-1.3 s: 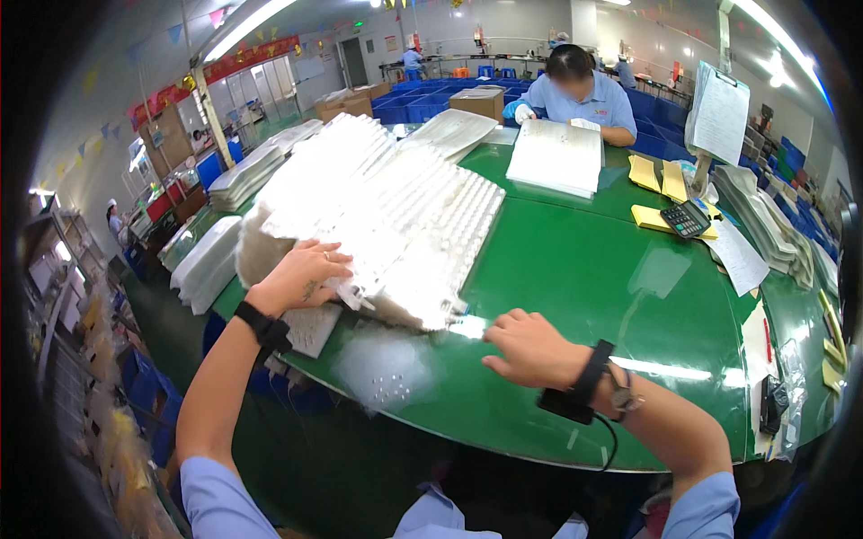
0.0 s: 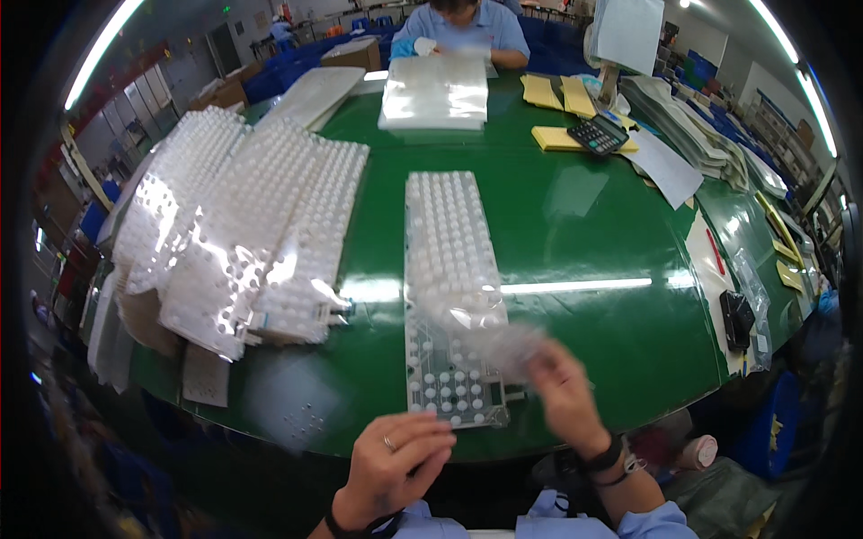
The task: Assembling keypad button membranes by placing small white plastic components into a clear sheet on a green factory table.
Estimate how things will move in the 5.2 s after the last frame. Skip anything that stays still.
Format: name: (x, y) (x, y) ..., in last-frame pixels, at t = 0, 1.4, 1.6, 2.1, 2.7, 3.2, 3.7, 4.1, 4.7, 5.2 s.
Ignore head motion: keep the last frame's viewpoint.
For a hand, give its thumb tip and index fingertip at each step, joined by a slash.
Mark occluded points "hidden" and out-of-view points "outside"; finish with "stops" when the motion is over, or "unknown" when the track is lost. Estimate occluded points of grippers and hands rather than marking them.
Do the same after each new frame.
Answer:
clear keypad membrane with white domes: hidden (570, 300) (571, 301) (590, 313) (590, 313) (590, 313) (587, 298) stops
small clear backing sheet with stickers: (303, 418) (303, 418) (303, 418) (309, 415) (581, 472) (589, 459) (574, 454) stops
left hand: (447, 463)/(451, 435) (325, 439)/(303, 407) (311, 446)/(290, 416) (311, 424)/(294, 403) (560, 482)/(561, 465) (554, 475)/(548, 459) stops
right hand: (528, 366)/(516, 340) (588, 435)/(571, 414) (578, 449)/(576, 409) (600, 455)/(593, 437) (588, 477)/(591, 459) (589, 463)/(596, 446) (637, 411)/(637, 405) (615, 391)/(617, 387) stops

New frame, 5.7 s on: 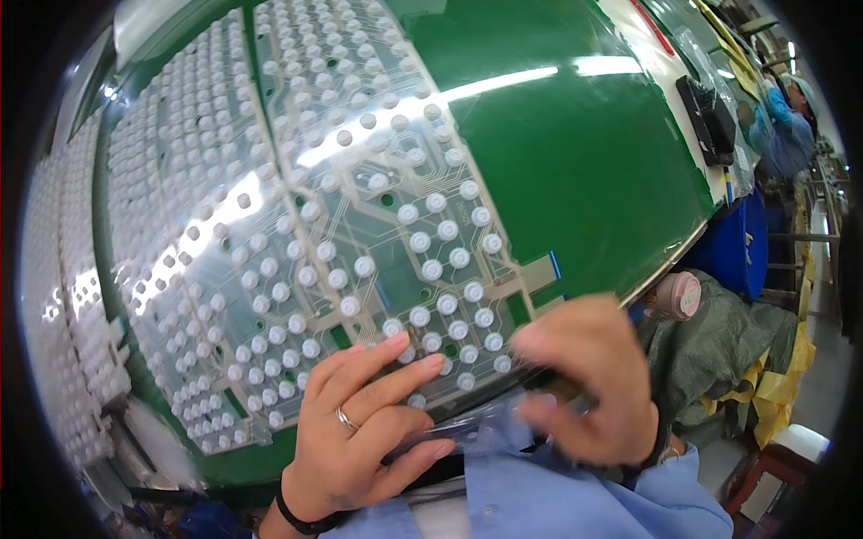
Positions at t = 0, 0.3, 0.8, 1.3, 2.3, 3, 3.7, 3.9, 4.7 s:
clear keypad membrane with white domes: (359, 162) (379, 197) (381, 162) (379, 164) (376, 164) (374, 162) (373, 160) (371, 159) (455, 121)
small clear backing sheet with stickers: (472, 431) (474, 467) (502, 426) (494, 427) (496, 421) (495, 421) (494, 412) (493, 412) (437, 467)
left hand: (445, 444)/(409, 430) (464, 475)/(446, 464) (485, 444)/(472, 436) (478, 450)/(463, 439) (479, 450)/(463, 439) (483, 451)/(462, 440) (477, 446)/(460, 438) (478, 446)/(461, 438) (445, 469)/(417, 459)
right hand: (516, 388)/(518, 333) (519, 462)/(512, 463) (550, 345)/(549, 339) (524, 347)/(583, 253) (543, 345)/(537, 335) (543, 344)/(534, 333) (547, 355)/(532, 336) (548, 353)/(533, 335) (461, 474)/(451, 460)

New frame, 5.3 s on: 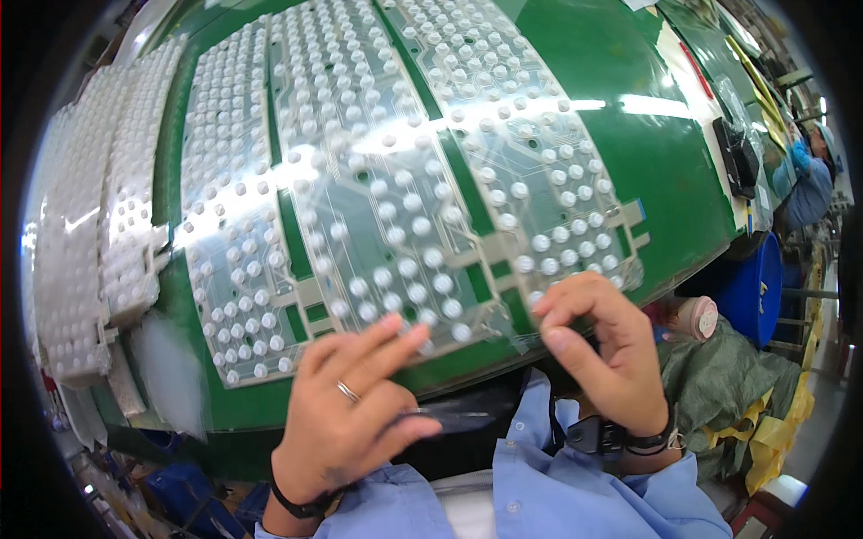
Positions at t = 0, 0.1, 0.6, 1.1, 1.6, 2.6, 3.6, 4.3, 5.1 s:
clear keypad membrane with white domes: (364, 155) (380, 157) (379, 147) (375, 146) (375, 150) (381, 178) stops
small clear backing sheet with stickers: (456, 415) (473, 420) (462, 420) (465, 407) (466, 405) (480, 439) (497, 411) stops
left hand: (432, 423)/(391, 410) (446, 439)/(410, 425) (452, 442)/(418, 420) (455, 445)/(420, 424) (459, 446)/(420, 427) (477, 453)/(447, 447) (480, 430)/(453, 421) stops
right hand: (551, 336)/(550, 326) (575, 324)/(575, 317) (513, 271)/(517, 266) (512, 272)/(511, 263) (514, 274)/(515, 266) (496, 443)/(484, 411) (502, 342)/(550, 249) (530, 326)/(515, 315) (532, 325)/(516, 317)

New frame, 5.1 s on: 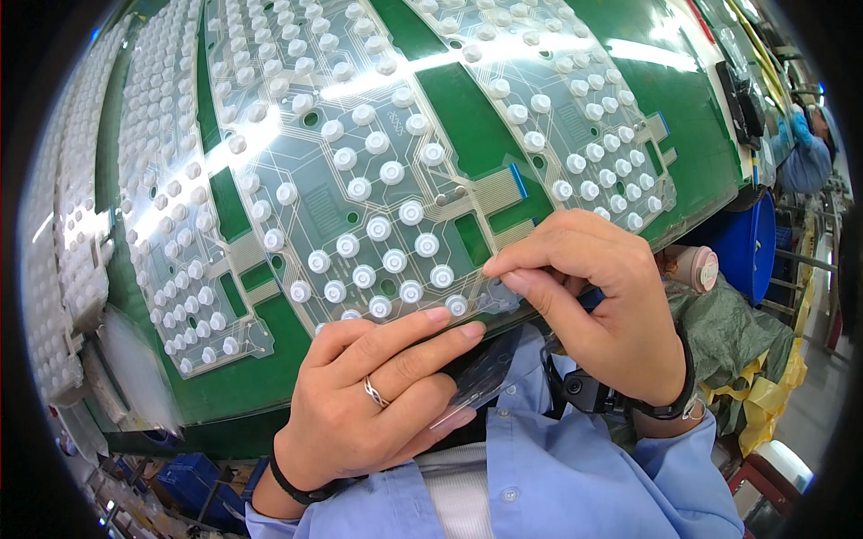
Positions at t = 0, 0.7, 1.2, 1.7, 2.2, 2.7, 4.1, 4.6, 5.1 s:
clear keypad membrane with white domes: (542, 65) (542, 65) (542, 65) (507, 40) (433, 33) (394, 38) (617, 4) (630, 17) (630, 17)
clear keypad membrane with white domes: (321, 105) (320, 104) (320, 109) (317, 93) (318, 75) (285, 80) (598, 5) outside outside
small clear backing sheet with stickers: (483, 377) (484, 366) (481, 372) (460, 381) (162, 420) (149, 371) hidden hidden hidden
small clear backing sheet with stickers: hidden hidden hidden (101, 397) (101, 397) (101, 397) (101, 397) (105, 370) (294, 376)
left hand: (464, 410)/(430, 398) (458, 400)/(427, 397) (456, 405)/(428, 397) (432, 410)/(399, 407) (177, 453)/(151, 440) (175, 422)/(142, 393) (175, 392)/(160, 371) (109, 391)/(101, 383) (381, 452)/(312, 401)
right hand: (520, 276)/(501, 267) (524, 287)/(497, 264) (525, 303)/(490, 262) (648, 257)/(635, 222) (531, 250)/(472, 214) (432, 324)/(402, 218) (668, 182)/(679, 123) (379, 346)/(306, 315) (373, 314)/(325, 288)

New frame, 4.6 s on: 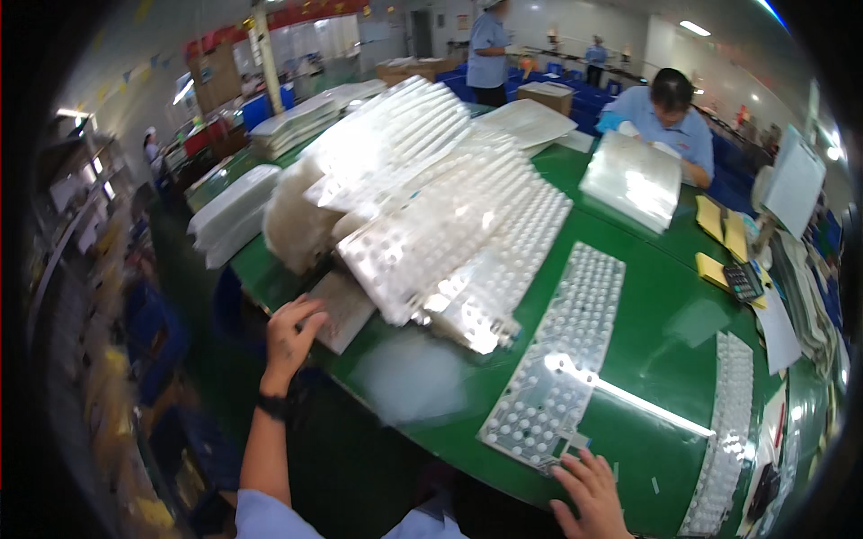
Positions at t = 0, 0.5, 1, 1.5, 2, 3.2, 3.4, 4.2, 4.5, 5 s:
clear keypad membrane with white domes: (564, 357) (564, 357) (564, 357) (564, 357) (564, 357) (583, 387) (583, 387) (584, 390) (581, 391) (582, 398)
small clear backing sheet with stickers: (337, 313) (591, 478) (550, 520) (555, 509) (531, 498) (554, 526) (555, 525) (557, 520) (556, 521) (571, 513)
left hand: (320, 318)/(316, 303) (554, 530)/(571, 492) (522, 506)/(536, 482) (521, 514)/(519, 501) (500, 494)/(491, 485) outside/(510, 524) outside/(510, 523) outside/(510, 523) (521, 536)/(510, 520) (534, 519)/(522, 508)
right hand: (560, 502)/(559, 470) (600, 483)/(581, 468) (558, 518)/(575, 487) (566, 520)/(571, 506) (591, 520)/(598, 512) (603, 473)/(607, 471) (602, 476)/(604, 471) (601, 478)/(607, 474) (602, 474)/(609, 463) outside/(585, 511)

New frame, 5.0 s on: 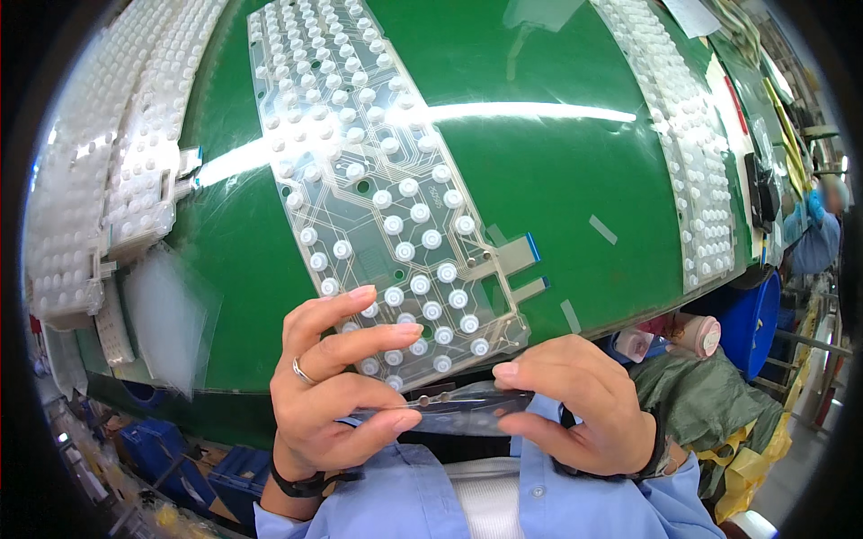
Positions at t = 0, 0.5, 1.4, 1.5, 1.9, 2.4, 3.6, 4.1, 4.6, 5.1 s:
clear keypad membrane with white domes: (361, 155) (371, 171) (365, 169) (366, 169) (367, 170) (378, 150) (638, 123) (662, 148) (721, 164) (714, 177)
small clear backing sheet with stickers: (461, 404) (508, 402) (486, 395) (487, 395) (485, 395) (482, 410) (336, 324) (333, 324) (285, 305) (315, 287)
left hand: (422, 414)/(391, 405) (474, 432)/(449, 426) (459, 424)/(423, 418) (460, 424)/(423, 419) (456, 421)/(424, 418) (435, 436)/(401, 425) (294, 345)/(295, 337) (280, 328)/(274, 315) (235, 328)/(244, 320) (249, 312)/(253, 304)
right hand: (505, 426)/(497, 374) (568, 336)/(563, 324) (516, 316)/(505, 308) (515, 315)/(504, 308) (520, 329)/(505, 312) (539, 335)/(548, 303) (676, 283)/(681, 245) (686, 299)/(673, 290) (727, 286)/(734, 261) (737, 286)/(744, 281)

